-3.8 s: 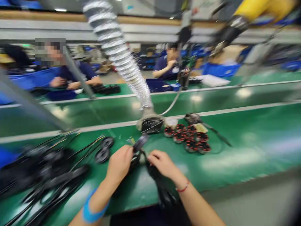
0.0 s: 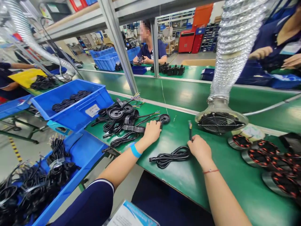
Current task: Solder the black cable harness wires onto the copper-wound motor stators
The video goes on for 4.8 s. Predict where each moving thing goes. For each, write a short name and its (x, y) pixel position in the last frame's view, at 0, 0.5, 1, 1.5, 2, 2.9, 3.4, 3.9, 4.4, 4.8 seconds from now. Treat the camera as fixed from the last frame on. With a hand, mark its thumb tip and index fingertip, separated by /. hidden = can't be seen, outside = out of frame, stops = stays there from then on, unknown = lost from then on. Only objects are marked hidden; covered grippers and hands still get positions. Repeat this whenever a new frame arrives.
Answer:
black double-round plastic cover: (162, 121) (182, 122) (187, 119) (189, 117) (192, 117) (195, 121) (193, 120) (206, 136) (204, 149) (213, 142)
bundled black cable harness: (172, 156) (189, 180) (192, 182) (192, 182) (193, 181) (192, 180) (192, 180) (193, 177) (195, 181) (206, 179)
left hand: (160, 130)/(161, 126) (171, 124)/(173, 127) (176, 123)/(177, 124) (176, 122)/(178, 123) (177, 125)/(178, 122) (180, 127)/(182, 126) (179, 128)/(181, 127) (187, 145)/(191, 144) (209, 137)/(208, 145) (229, 114)/(222, 124)
right hand: (189, 141)/(190, 140) (205, 149)/(201, 152) (211, 153)/(206, 155) (212, 153)/(206, 153) (212, 152)/(207, 153) (209, 156)/(207, 143) (206, 156)/(202, 143) (207, 148)/(209, 150) (209, 156)/(224, 140) (205, 151)/(213, 129)

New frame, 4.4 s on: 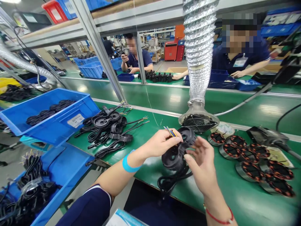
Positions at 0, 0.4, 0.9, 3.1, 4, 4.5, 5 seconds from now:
black double-round plastic cover: (179, 148) (177, 139) (143, 142) (161, 145) stops
bundled black cable harness: (174, 179) (174, 171) (138, 160) (132, 145) (139, 142) stops
copper-wound motor stator: (249, 171) (249, 171) (249, 171) (249, 171) (192, 165) stops
soldering iron: (285, 148) (285, 148) (285, 148) hidden (208, 167) (208, 166) (209, 163)
left hand: (183, 137)/(184, 144) (187, 117)/(186, 125) (174, 106)/(163, 113) (168, 157)/(168, 157) (188, 151)/(183, 156) (192, 150)/(189, 155) (191, 156)/(187, 162)
right hand: (186, 154)/(197, 138) (181, 150)/(186, 130) (144, 131)/(142, 126) unknown

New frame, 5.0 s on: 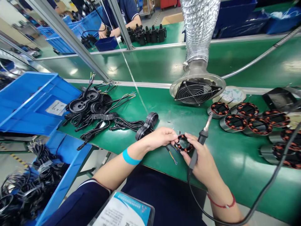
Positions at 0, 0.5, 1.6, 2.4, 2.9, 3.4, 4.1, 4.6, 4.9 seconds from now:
soldering iron: (199, 144) (202, 145) (198, 148) (193, 147) (189, 142) (187, 143) (187, 141) (193, 146) (223, 160)
left hand: (181, 136)/(176, 142) (182, 147)/(178, 153) (169, 140)/(166, 141) (166, 137)/(168, 137) (164, 139)/(165, 142) (163, 137)/(162, 140) (166, 135)/(163, 137) (173, 142)/(171, 145) (176, 134)/(176, 137)
right hand: (184, 151)/(186, 139) (185, 150)/(189, 138) (179, 147)/(191, 134) (176, 140)/(188, 130) (171, 140)/(180, 128) (170, 138)/(183, 127) (169, 140)/(181, 128) (177, 142)/(185, 134) (207, 145)/(216, 130)

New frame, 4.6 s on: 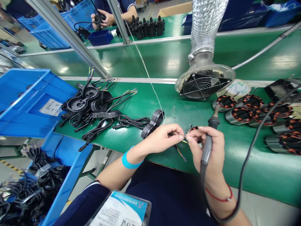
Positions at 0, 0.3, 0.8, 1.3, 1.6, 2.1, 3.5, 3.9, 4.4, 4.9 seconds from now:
soldering iron: (209, 140) (240, 152) (231, 159) (224, 155) (223, 155) (222, 157) (205, 135) (210, 137) (213, 138) (202, 135)
left hand: (186, 137)/(183, 140) (186, 129)/(185, 132) (186, 126)/(185, 129) (186, 127)/(186, 129) (186, 127)/(186, 129) (186, 126)/(185, 128) (185, 126)/(184, 128) (189, 128)/(188, 132) (188, 131)/(189, 134) (182, 131)/(184, 133)
right hand: (190, 137)/(200, 128) (221, 138)/(229, 123) (224, 153)/(222, 148) (217, 150)/(215, 146) (215, 152)/(215, 146) (213, 152)/(214, 146) (191, 134)/(198, 119) (192, 133)/(204, 119) (195, 133)/(205, 119) (191, 132)/(194, 118)

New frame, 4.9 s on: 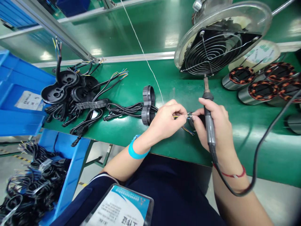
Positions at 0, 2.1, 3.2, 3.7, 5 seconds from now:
bundled black cable harness: (124, 110) (126, 111) (123, 112) (124, 111) (131, 112)
copper-wound motor stator: (199, 121) (201, 121) (200, 120) (201, 121) (206, 120)
soldering iron: (209, 121) (225, 135) (214, 131) (217, 134) (233, 168)
left hand: (183, 117)/(186, 120) (182, 117)/(184, 121) (190, 124)/(193, 124) (184, 121)/(188, 125) (188, 122)/(192, 126)
right hand: (195, 117)/(199, 100) (204, 126)/(214, 108) (194, 124)/(206, 105) (199, 129)/(206, 111) (213, 158)/(223, 152)

